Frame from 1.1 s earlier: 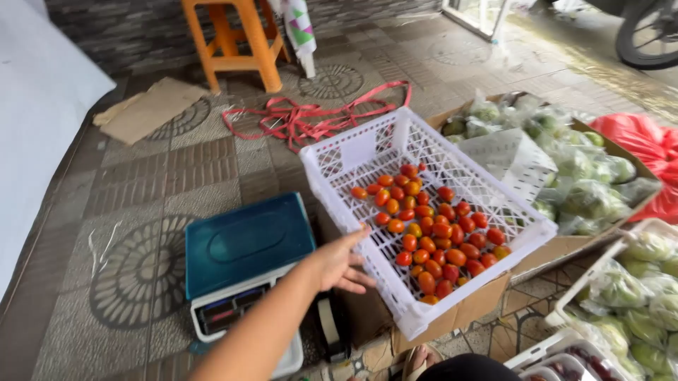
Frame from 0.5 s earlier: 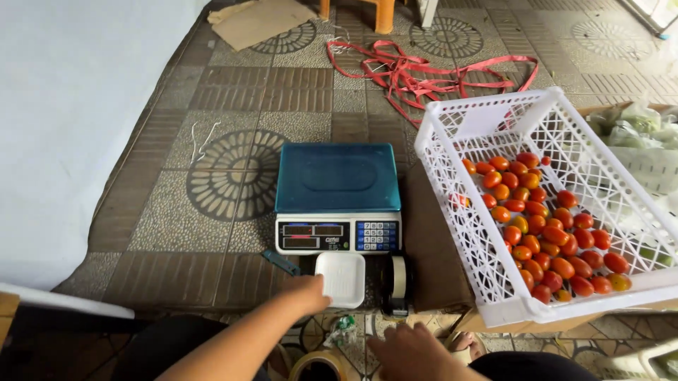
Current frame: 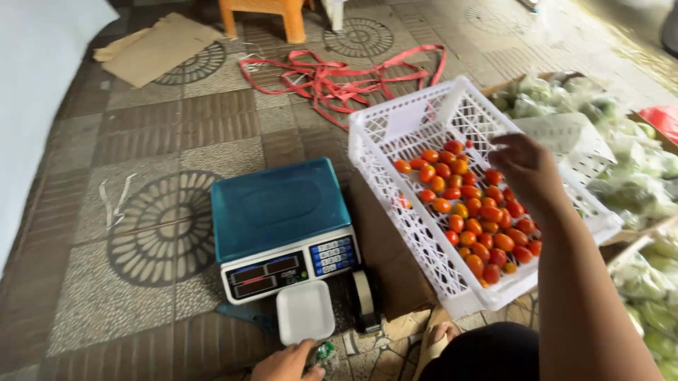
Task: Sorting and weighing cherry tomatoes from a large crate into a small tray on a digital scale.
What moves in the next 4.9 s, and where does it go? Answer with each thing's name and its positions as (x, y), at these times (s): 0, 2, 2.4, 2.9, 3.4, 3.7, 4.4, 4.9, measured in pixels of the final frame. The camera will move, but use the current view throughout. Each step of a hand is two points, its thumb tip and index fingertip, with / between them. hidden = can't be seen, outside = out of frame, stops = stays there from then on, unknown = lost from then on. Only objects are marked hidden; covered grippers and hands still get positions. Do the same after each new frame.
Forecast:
white square foam tray: (305, 312) (309, 305) (323, 298) (320, 297) (314, 302) (308, 307) (315, 306) (315, 308)
red cherry tomato: hidden hidden (461, 168) (347, 220) (419, 157) hidden hidden hidden
left hand: (325, 361)/(316, 349) (288, 309)/(285, 315) (297, 285)/(293, 288) (302, 300)/(306, 290) (295, 304)/(301, 292) (291, 301)/(291, 292) (297, 301)/(298, 290) (298, 297)/(300, 286)
right hand: (494, 158)/(491, 146) (450, 207)/(445, 191) (472, 165)/(446, 158) (361, 214)/(339, 224) (425, 166)/(421, 161) (476, 210)/(478, 214) (488, 229)/(493, 215) (478, 199)/(473, 201)

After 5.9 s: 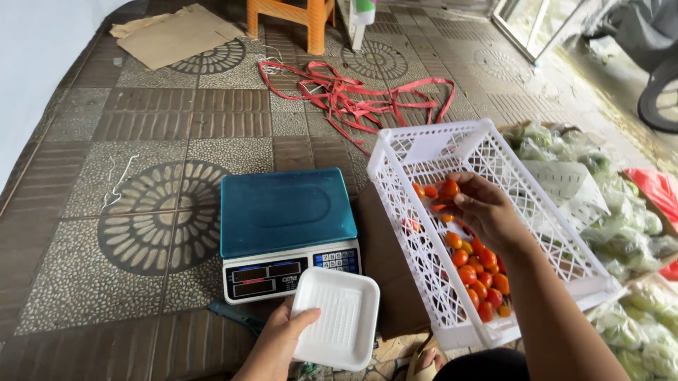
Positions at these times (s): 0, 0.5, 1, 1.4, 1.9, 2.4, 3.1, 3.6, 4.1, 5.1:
white square foam tray: (335, 319) (338, 320) (338, 318) (338, 318) (331, 320) (321, 318) (329, 319) (327, 319) (327, 319) (339, 319)
red cherry tomato: (449, 189) (425, 203) (441, 215) (451, 212) hidden hidden hidden hidden hidden hidden
left hand: (318, 307)/(321, 298) (319, 308)/(322, 305) (321, 305)/(323, 298) (321, 306)/(323, 298) (315, 305)/(316, 298) (307, 303)/(303, 295) (315, 304)/(313, 297) (313, 304)/(312, 296) (313, 305)/(312, 296) (319, 310)/(325, 301)
right hand: (455, 200)/(448, 184) (435, 216)/(428, 193) (455, 209)/(436, 199) (457, 200)/(443, 200) (451, 234)/(446, 232) (485, 229)/(478, 230) (515, 258)/(502, 246) (531, 254)/(515, 244) (514, 264)/(507, 257) (486, 192)/(476, 165)

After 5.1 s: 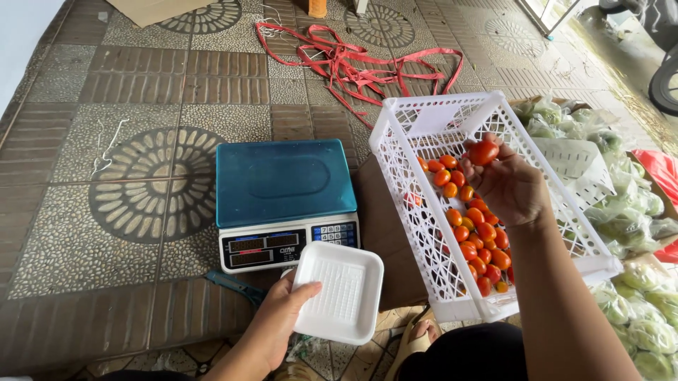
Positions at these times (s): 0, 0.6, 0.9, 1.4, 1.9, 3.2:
white square foam tray: (337, 293) (341, 289) (345, 288) (313, 268) (350, 283) (279, 184)
red cherry tomato: (483, 152) (459, 148) (436, 169) (317, 277) (343, 294) (280, 187)
left hand: (318, 283)/(323, 274) (322, 280)/(327, 273) (324, 279)/(329, 271) (296, 263)/(315, 258) (341, 293)/(354, 288) (261, 179)/(241, 183)
right hand: (496, 167)/(488, 139) (481, 141)/(449, 157) (445, 168)/(434, 169) (321, 283)/(321, 268) (345, 318)/(350, 289) (475, 205)/(478, 187)

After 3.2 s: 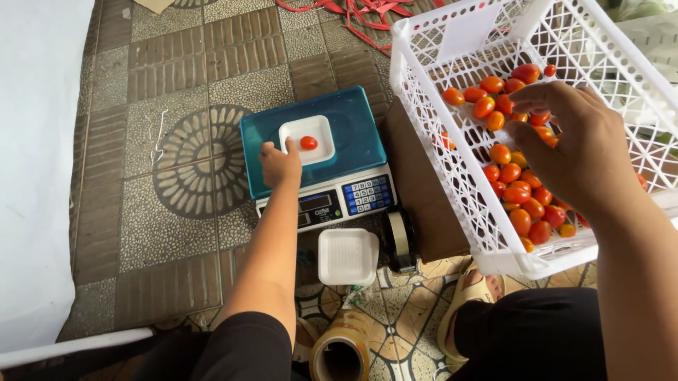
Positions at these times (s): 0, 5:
right hand: (512, 126)/(515, 102) (531, 110)/(528, 109)

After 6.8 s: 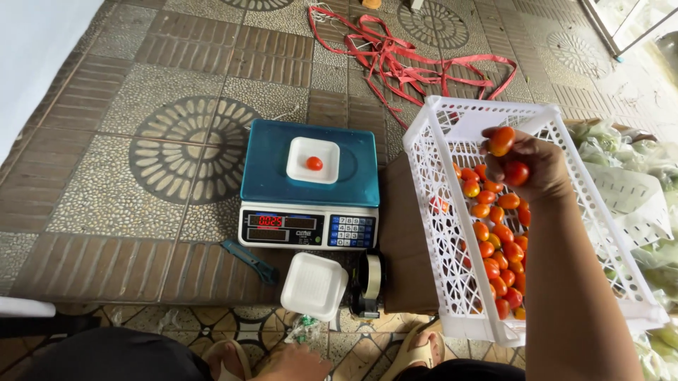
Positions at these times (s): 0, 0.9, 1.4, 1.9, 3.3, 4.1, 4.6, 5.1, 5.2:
red cherry tomato: (314, 163) (314, 163) (314, 163) (314, 163) (302, 147) (298, 145) (291, 145) (324, 152) (319, 159)
orange oval cherry tomato: (501, 141) (416, 123) (388, 150) (294, 283) (308, 291) stops
round red cherry tomato: (516, 173) (438, 153) (419, 172) (333, 239) hidden (311, 166) (315, 159) (322, 174) (324, 172)
left hand: outside/(326, 371) outside/(332, 368) (345, 345)/(342, 322) (297, 260)/(302, 262) (312, 269)/(318, 272) stops
right hand: (520, 149)/(485, 135) (431, 130)/(411, 109) (394, 158)/(381, 143) (296, 234)/(290, 231) (326, 170)/(298, 148) (298, 152)/(294, 140) (299, 149)/(288, 140) (327, 160)/(315, 153) (322, 161)/(311, 157)

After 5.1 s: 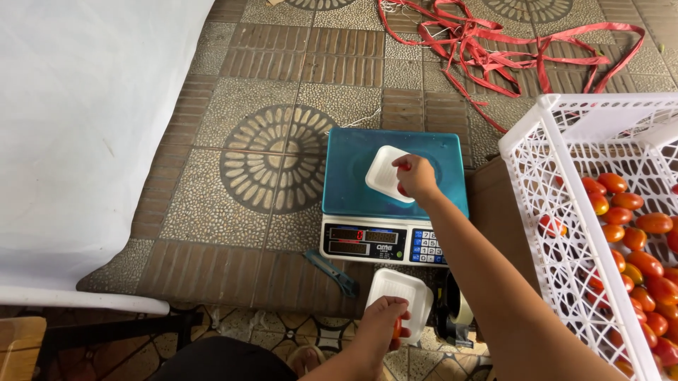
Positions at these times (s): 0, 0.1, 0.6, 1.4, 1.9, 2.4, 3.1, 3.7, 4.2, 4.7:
orange oval cherry tomato: (396, 328) (396, 329) (396, 329) (398, 330) (416, 331) (417, 349) (417, 345) (421, 347) stops
round red cherry tomato: (403, 189) (405, 188) (418, 178) (416, 172) stops
left hand: (399, 304)/(408, 305) (401, 304)/(408, 306) (402, 306)/(408, 307) (403, 305)/(408, 308) (426, 317)/(427, 312) (426, 329)/(434, 331) (430, 328)/(434, 326) (432, 331)/(439, 331) stops
right hand: (407, 173)/(392, 165) (400, 174)/(388, 169) (415, 157)/(413, 158) (428, 163)/(417, 148) (586, 101)/(599, 73) outside outside/(667, 281) outside outside outside

